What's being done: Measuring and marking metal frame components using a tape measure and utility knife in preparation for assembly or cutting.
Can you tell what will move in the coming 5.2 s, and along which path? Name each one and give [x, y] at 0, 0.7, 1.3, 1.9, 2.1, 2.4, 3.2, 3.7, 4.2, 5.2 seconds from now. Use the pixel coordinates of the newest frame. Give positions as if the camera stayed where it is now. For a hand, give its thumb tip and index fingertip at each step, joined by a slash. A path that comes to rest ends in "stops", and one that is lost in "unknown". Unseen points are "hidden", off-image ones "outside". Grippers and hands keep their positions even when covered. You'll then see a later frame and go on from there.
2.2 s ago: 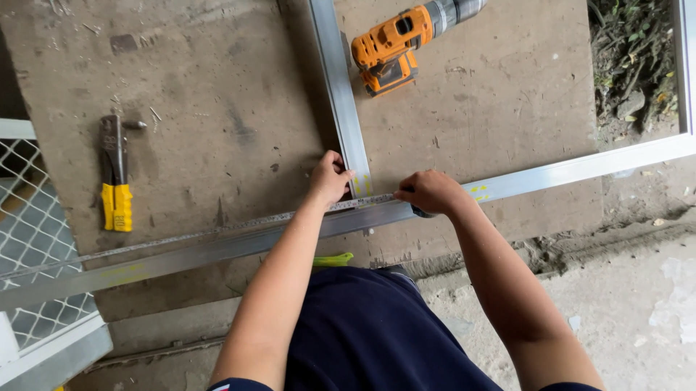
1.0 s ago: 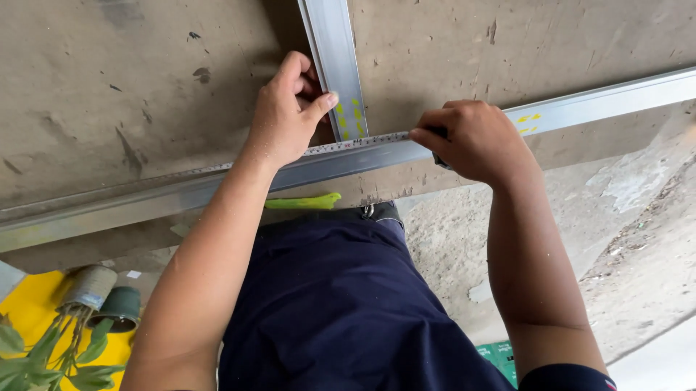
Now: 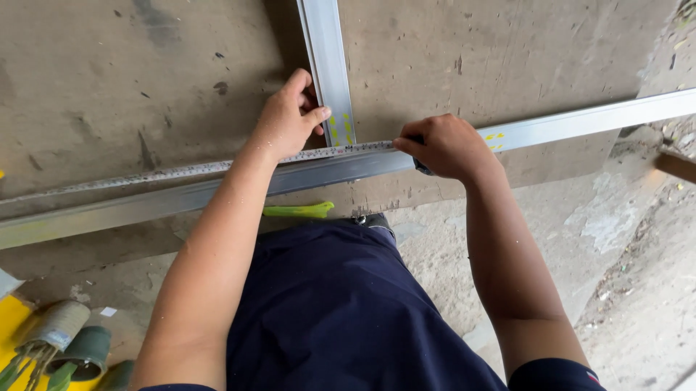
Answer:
tape measure: [421, 163] [423, 166] [426, 166] [424, 164] [424, 165] [430, 182] [414, 234] [412, 248] [416, 228] [481, 155]
left hand: [326, 112]/[314, 99] [325, 112]/[315, 95] [326, 108]/[317, 88] [319, 104]/[311, 95] [318, 106]/[305, 95] [279, 186]/[264, 172] [324, 282]/[320, 281] [336, 250]/[329, 250] [267, 216]/[229, 194] [263, 174]/[176, 139]
right hand: [398, 142]/[408, 155] [398, 146]/[403, 150] [396, 149]/[398, 153] [396, 146]/[402, 153] [395, 148]/[404, 152] [402, 167]/[423, 171] [400, 229]/[400, 233] [398, 234]/[396, 241] [407, 210]/[403, 218] [493, 124]/[475, 133]

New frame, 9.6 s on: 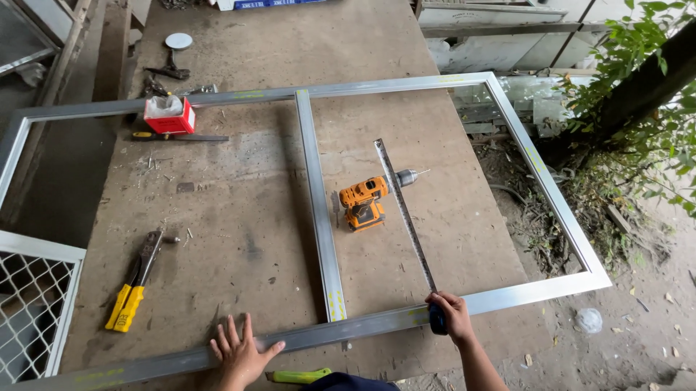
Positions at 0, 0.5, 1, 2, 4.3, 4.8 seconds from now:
tape measure: [437, 318] [437, 317] [436, 317] [435, 318] [347, 342] [368, 311]
left hand: [284, 340]/[245, 314] [284, 340]/[245, 312] [285, 340]/[245, 312] [283, 339]/[245, 315] [344, 341]/[347, 313] unknown
right hand: [433, 294]/[427, 304] [433, 294]/[427, 304] [433, 294]/[426, 303] [432, 294]/[426, 304] [380, 318]/[374, 316] [463, 283]/[461, 295]

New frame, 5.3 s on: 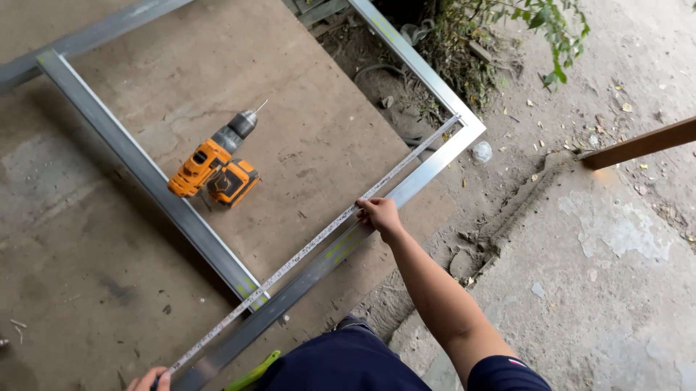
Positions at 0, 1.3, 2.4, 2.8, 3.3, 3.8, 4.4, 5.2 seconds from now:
tape measure: [159, 382] [161, 365] outside [274, 364] [290, 365] [350, 257] [334, 269] [332, 269]
left hand: [166, 364]/[169, 370] [171, 365]/[174, 363] [197, 389]/[195, 380] [264, 340]/[263, 339] [217, 357]/[218, 368] outside outside outside
right hand: [359, 199]/[355, 208] [365, 197]/[365, 203] [366, 206]/[374, 217] [254, 337]/[264, 339] [265, 359]/[249, 342] [348, 240]/[347, 241] [329, 251]/[336, 252] [326, 251]/[334, 254]

